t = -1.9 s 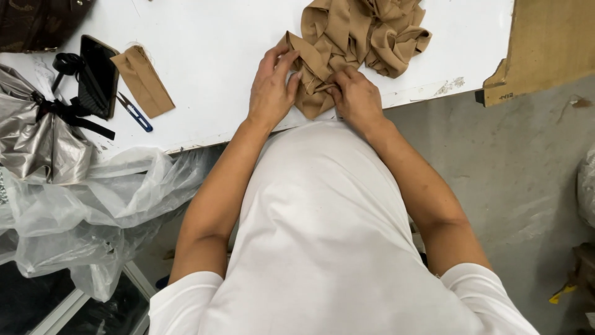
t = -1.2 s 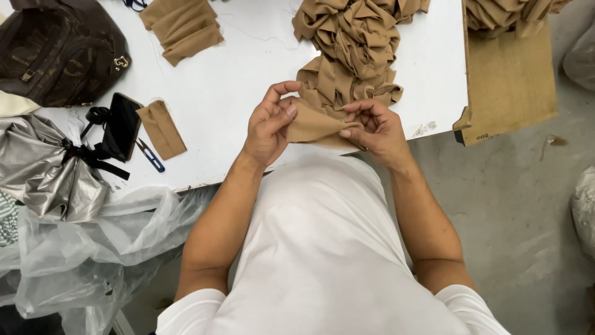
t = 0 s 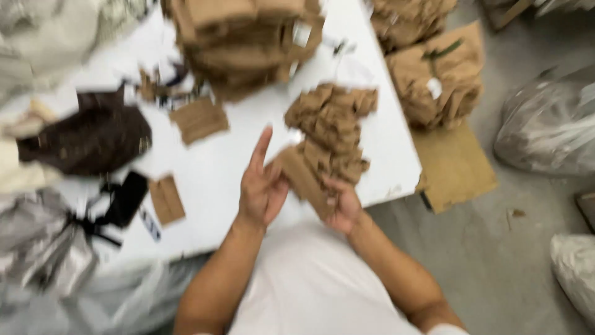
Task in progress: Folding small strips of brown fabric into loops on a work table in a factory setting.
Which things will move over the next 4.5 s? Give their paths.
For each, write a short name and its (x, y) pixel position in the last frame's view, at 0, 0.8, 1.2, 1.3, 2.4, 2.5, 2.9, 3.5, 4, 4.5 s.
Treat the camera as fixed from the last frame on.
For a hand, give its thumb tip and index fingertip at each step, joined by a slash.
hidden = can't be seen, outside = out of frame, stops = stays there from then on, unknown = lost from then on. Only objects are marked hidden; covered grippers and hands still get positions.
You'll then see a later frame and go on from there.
brown fabric loop: (305, 179) (317, 186) (295, 176) (297, 178) (221, 161) (209, 149) (201, 129) (191, 132) stops
left hand: (278, 162)/(270, 131) (290, 197)/(295, 176) (261, 169)/(263, 162) (265, 173)/(265, 168) (204, 166)/(207, 149) (195, 156)/(198, 139) (185, 144)/(189, 128) (174, 136)/(171, 130) (293, 172)/(294, 167) (293, 172)/(292, 173)
right hand: (325, 170)/(329, 181) (353, 174)/(344, 169) (332, 179)/(327, 172) (338, 174)/(333, 168) (243, 158)/(248, 158) (231, 147)/(233, 147) (231, 126)/(217, 117) (258, 121)/(260, 110) (311, 182)/(313, 174) (313, 175)/(305, 163)

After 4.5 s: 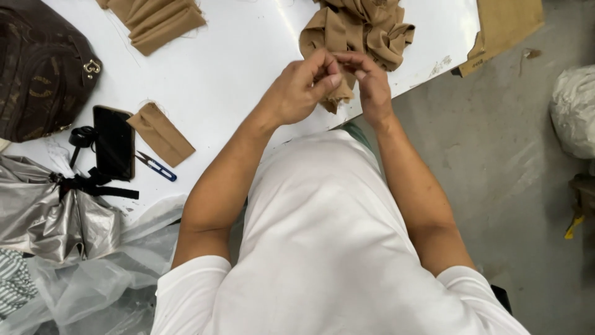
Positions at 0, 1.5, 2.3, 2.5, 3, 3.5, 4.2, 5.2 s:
brown fabric loop: (337, 89) (326, 102) (305, 74) (291, 91) (254, 114) (215, 92) (180, 46) (181, 39)
left hand: (334, 77)/(331, 79) (298, 97)/(308, 88) (258, 84)/(260, 72) (249, 82)/(256, 79) (227, 121)/(230, 109) (193, 102)/(193, 101) (157, 62)/(148, 61) (146, 68)/(144, 70)
right hand: (355, 73)/(340, 57) (369, 76)/(363, 89) (346, 69)/(346, 36) (340, 84)/(331, 47) (286, 100)/(269, 81) (248, 73)/(234, 63) (213, 29)/(215, 24) (267, 10)/outside

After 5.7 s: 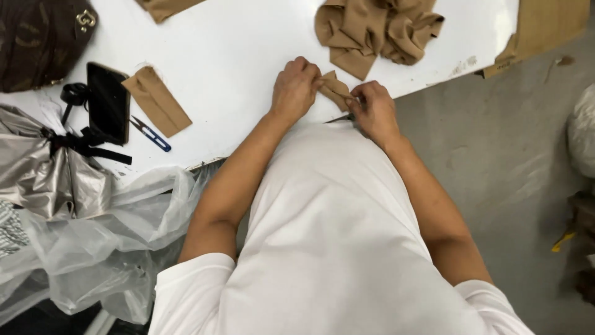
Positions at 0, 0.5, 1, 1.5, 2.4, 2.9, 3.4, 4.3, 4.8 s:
brown fabric loop: (336, 90) (352, 87) (383, 72) (394, 65) (397, 92) (436, 85) (454, 64) (443, 94) (420, 97)
left hand: (323, 79)/(318, 68) (329, 83)/(313, 59) (389, 88)/(391, 73) (400, 27)/(393, 14) (397, 109)/(410, 67) (392, 67)/(394, 18) (420, 108)/(415, 77) (384, 91)/(401, 64) (363, 76)/(382, 40)
right hand: (349, 101)/(357, 89) (372, 83)/(371, 84) (358, 97)/(373, 63) (418, 104)/(432, 75) (431, 76)/(412, 83) (454, 50)/(448, 70) (497, 45)/(493, 48) (519, 60)/(496, 90) (474, 68)/(457, 93)

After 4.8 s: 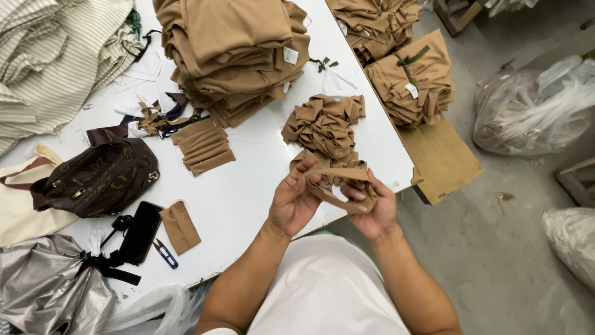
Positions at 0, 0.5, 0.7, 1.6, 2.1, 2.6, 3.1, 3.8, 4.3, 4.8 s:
brown fabric loop: (341, 187) (336, 206) (325, 208) (218, 165) stops
brown fabric loop: hidden hidden hidden hidden hidden (310, 167) (316, 168) (290, 185) (290, 176) (294, 177)
left hand: (305, 176)/(310, 159) (302, 211)/(307, 190) (288, 212)/(296, 195) (201, 178)/(203, 160) (196, 175)/(195, 164) (300, 192)/(296, 187) (314, 179)/(308, 179) (279, 157)/(285, 165) (262, 163)/(269, 161) (282, 166)/(274, 155)
right hand: (366, 171)/(363, 184) (376, 181)/(375, 194) (357, 191)/(363, 201) (239, 159)/(235, 154) (250, 169)/(252, 154) (345, 190)/(351, 181) (332, 191)/(335, 184) (324, 193)/(305, 177) (292, 201)/(303, 181) (304, 198)/(315, 196)

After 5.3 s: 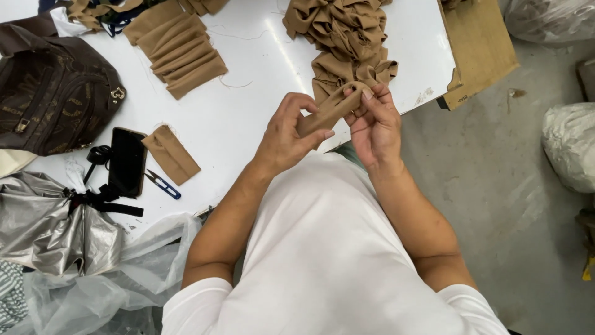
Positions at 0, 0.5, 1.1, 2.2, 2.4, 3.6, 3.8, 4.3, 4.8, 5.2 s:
brown fabric loop: (331, 110) (328, 128) (318, 142) (325, 119) (315, 120) (198, 84) stops
brown fabric loop: hidden hidden hidden hidden hidden hidden hidden (333, 99) (342, 103) (339, 115)
left hand: (330, 135)/(317, 111) (320, 122)/(327, 132) (318, 139)/(322, 127) (298, 115)/(300, 108) (280, 106)/(277, 91) (182, 97)/(170, 81) (180, 99)/(162, 82) (282, 111)/(279, 105) (334, 112)/(328, 110) (328, 84)/(334, 86)
right hand: (366, 90)/(374, 86) (340, 118)/(359, 76) (329, 155)/(316, 144) (358, 109)/(352, 111) (346, 116)/(338, 119) (219, 72)/(218, 57) (230, 75)/(231, 51) (360, 105)/(374, 88) (374, 103)/(388, 88) (374, 107)/(342, 92)

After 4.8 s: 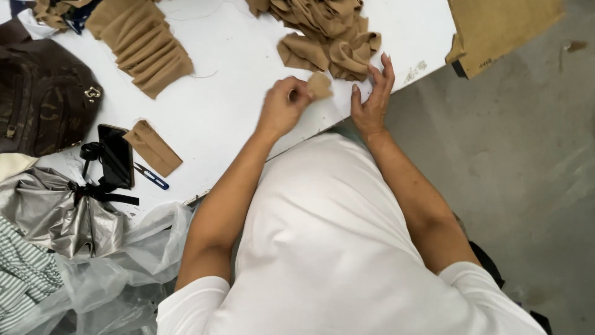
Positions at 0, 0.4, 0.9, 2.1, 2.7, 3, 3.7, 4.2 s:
brown fabric loop: (317, 87) (300, 105) (313, 78) (317, 118) (321, 95) (306, 104) (311, 103) (311, 109)
left hand: (309, 97)/(303, 94) (280, 73)/(288, 74) (269, 80)/(267, 66) (306, 92)/(312, 105) (286, 112)/(290, 80) (269, 90)/(265, 50) (268, 102)/(270, 75) (260, 131)/(267, 92)
right hand: (356, 83)/(368, 66) (341, 93)/(309, 76) (348, 81)/(345, 60) (316, 92)/(315, 82) (349, 61)/(354, 83) (324, 73)/(327, 89) (341, 82)/(335, 82) (353, 48)/(350, 81)

